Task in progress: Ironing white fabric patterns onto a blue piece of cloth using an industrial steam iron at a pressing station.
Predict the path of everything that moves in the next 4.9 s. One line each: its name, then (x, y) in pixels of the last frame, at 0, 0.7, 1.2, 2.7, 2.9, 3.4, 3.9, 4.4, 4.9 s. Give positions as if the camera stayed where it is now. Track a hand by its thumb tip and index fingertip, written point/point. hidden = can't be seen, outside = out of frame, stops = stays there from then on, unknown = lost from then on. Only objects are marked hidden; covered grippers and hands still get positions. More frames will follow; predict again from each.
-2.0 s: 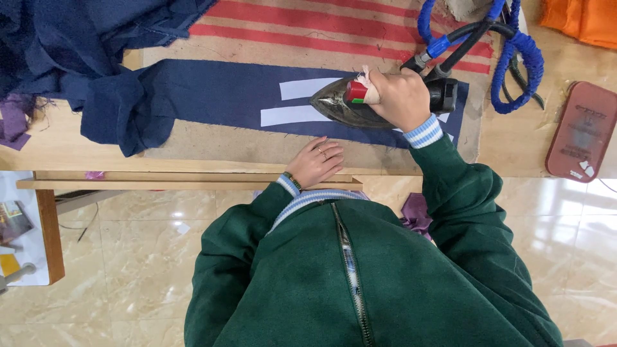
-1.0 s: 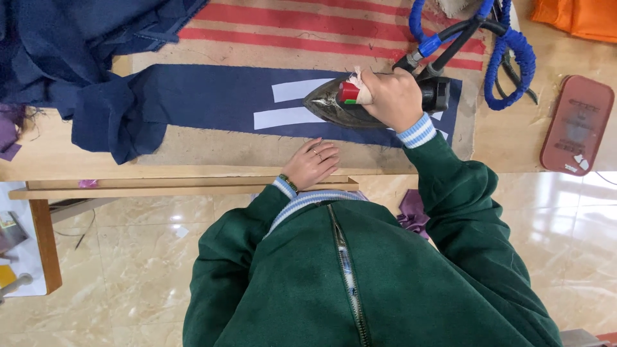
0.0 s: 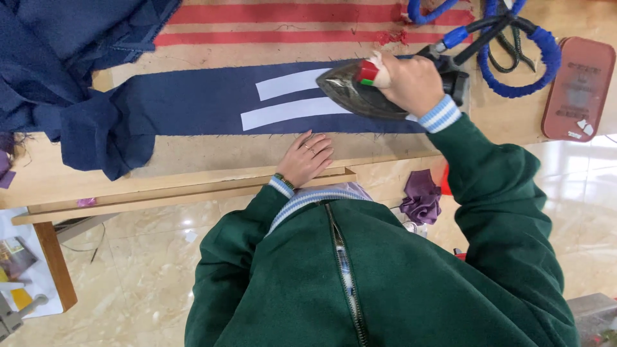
steam iron with red handle: (393, 87) (445, 99) (441, 96) (450, 120) (450, 123) (445, 107) (407, 84) (400, 81) (401, 80)
left hand: (333, 159)/(332, 150) (342, 151)/(340, 122) (341, 141)/(334, 107) (340, 141)/(333, 107) (340, 141)/(333, 107) (339, 140)/(332, 108) (338, 142)/(329, 108) (339, 157)/(340, 145) (340, 160)/(343, 141)
right hand: (375, 77)/(377, 53) (430, 91)/(448, 92) (430, 82)/(444, 82) (435, 115)/(449, 117) (434, 119)/(446, 119) (436, 90)/(445, 95) (389, 68)/(404, 65) (384, 65)/(398, 56) (382, 60)/(399, 61)

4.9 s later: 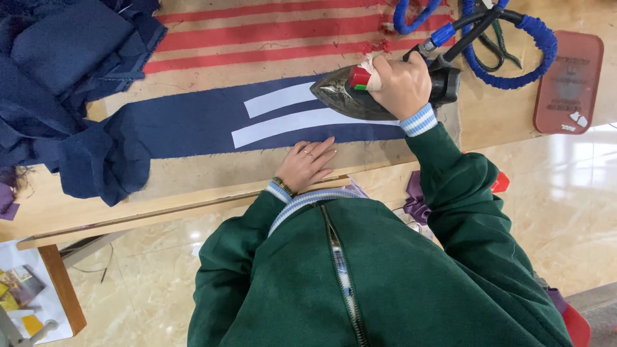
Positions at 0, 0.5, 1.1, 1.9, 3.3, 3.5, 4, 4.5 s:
steam iron with red handle: (386, 90) (385, 90) (387, 114) (354, 92) stops
right hand: (366, 71)/(382, 71) (366, 75)/(379, 66) (375, 101)/(379, 97) (331, 80)/(342, 66) (314, 92)/(341, 67) (313, 91)/(339, 64) (393, 120)/(393, 76) (393, 119)/(395, 76)

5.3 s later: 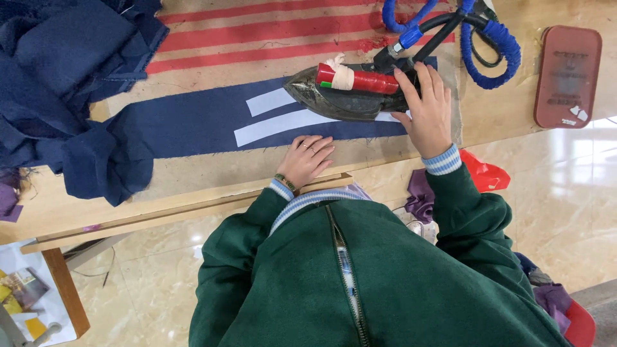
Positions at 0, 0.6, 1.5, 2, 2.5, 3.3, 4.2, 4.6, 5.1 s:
steam iron with red handle: (355, 91) (355, 91) (355, 91) (357, 90) (407, 104) (439, 111) (428, 83) (428, 111) (425, 106)
right hand: (396, 114)/(399, 71) (341, 103)/(359, 65) (329, 87)/(336, 55) (335, 87)/(339, 57) (392, 99)/(400, 84) (427, 94)/(443, 101) (409, 68)/(425, 54) (410, 97)/(429, 105) (415, 88)/(426, 85)

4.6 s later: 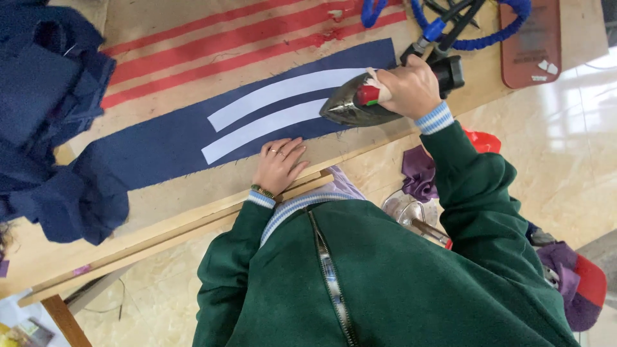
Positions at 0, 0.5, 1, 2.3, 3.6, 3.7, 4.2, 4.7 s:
steam iron with red handle: (391, 94) (388, 91) (383, 85) stops
right hand: (370, 84)/(390, 89) (374, 74)/(383, 70) (369, 70)/(375, 66) (360, 62)/(379, 68) (363, 62)/(379, 66) (362, 68)/(377, 60) (364, 66)/(379, 63) (362, 64)/(379, 65)

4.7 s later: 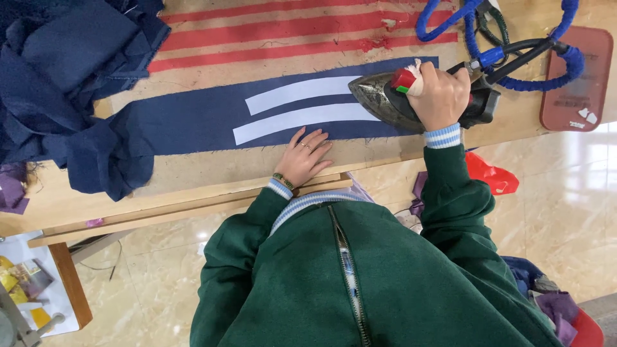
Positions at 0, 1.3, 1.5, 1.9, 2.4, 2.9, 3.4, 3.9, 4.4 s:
steam iron with red handle: (423, 97) (340, 101) (315, 101) (309, 100) (313, 102) (316, 101) (316, 102) (317, 102) (355, 100)
right hand: (406, 76)/(423, 80) (321, 88)/(323, 83) (292, 81)/(294, 80) (282, 87)/(286, 80) (285, 88)/(284, 85) (289, 81)/(283, 83) (288, 83)/(283, 83) (288, 97)/(287, 84) (330, 95)/(336, 82)

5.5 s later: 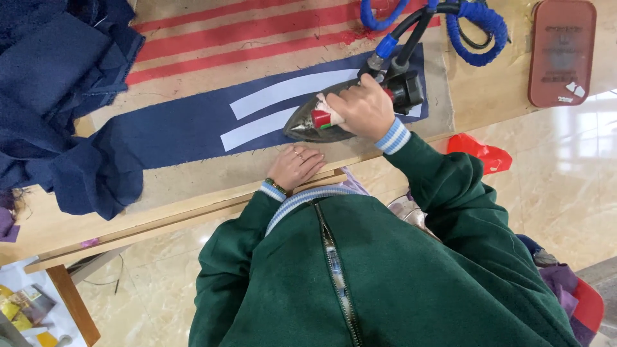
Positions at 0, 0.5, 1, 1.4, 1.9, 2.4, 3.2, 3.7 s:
steam iron with red handle: (354, 112) (352, 113) (352, 113) (351, 113) (350, 111) (339, 93) (336, 88) (337, 88)
left hand: (323, 164)/(323, 158) (323, 162)/(322, 157) (323, 161)/(322, 157) (323, 161)/(322, 157) (323, 162)/(321, 156) (323, 157)/(321, 137) (325, 158)/(324, 139) (329, 160)/(329, 142)
right hand: (335, 105)/(332, 104) (331, 109)/(331, 107) (333, 108)/(330, 106) (330, 107)/(330, 104) (331, 103)/(331, 100) (315, 70)/(330, 79) (314, 67)/(322, 64) (313, 76)/(318, 57)

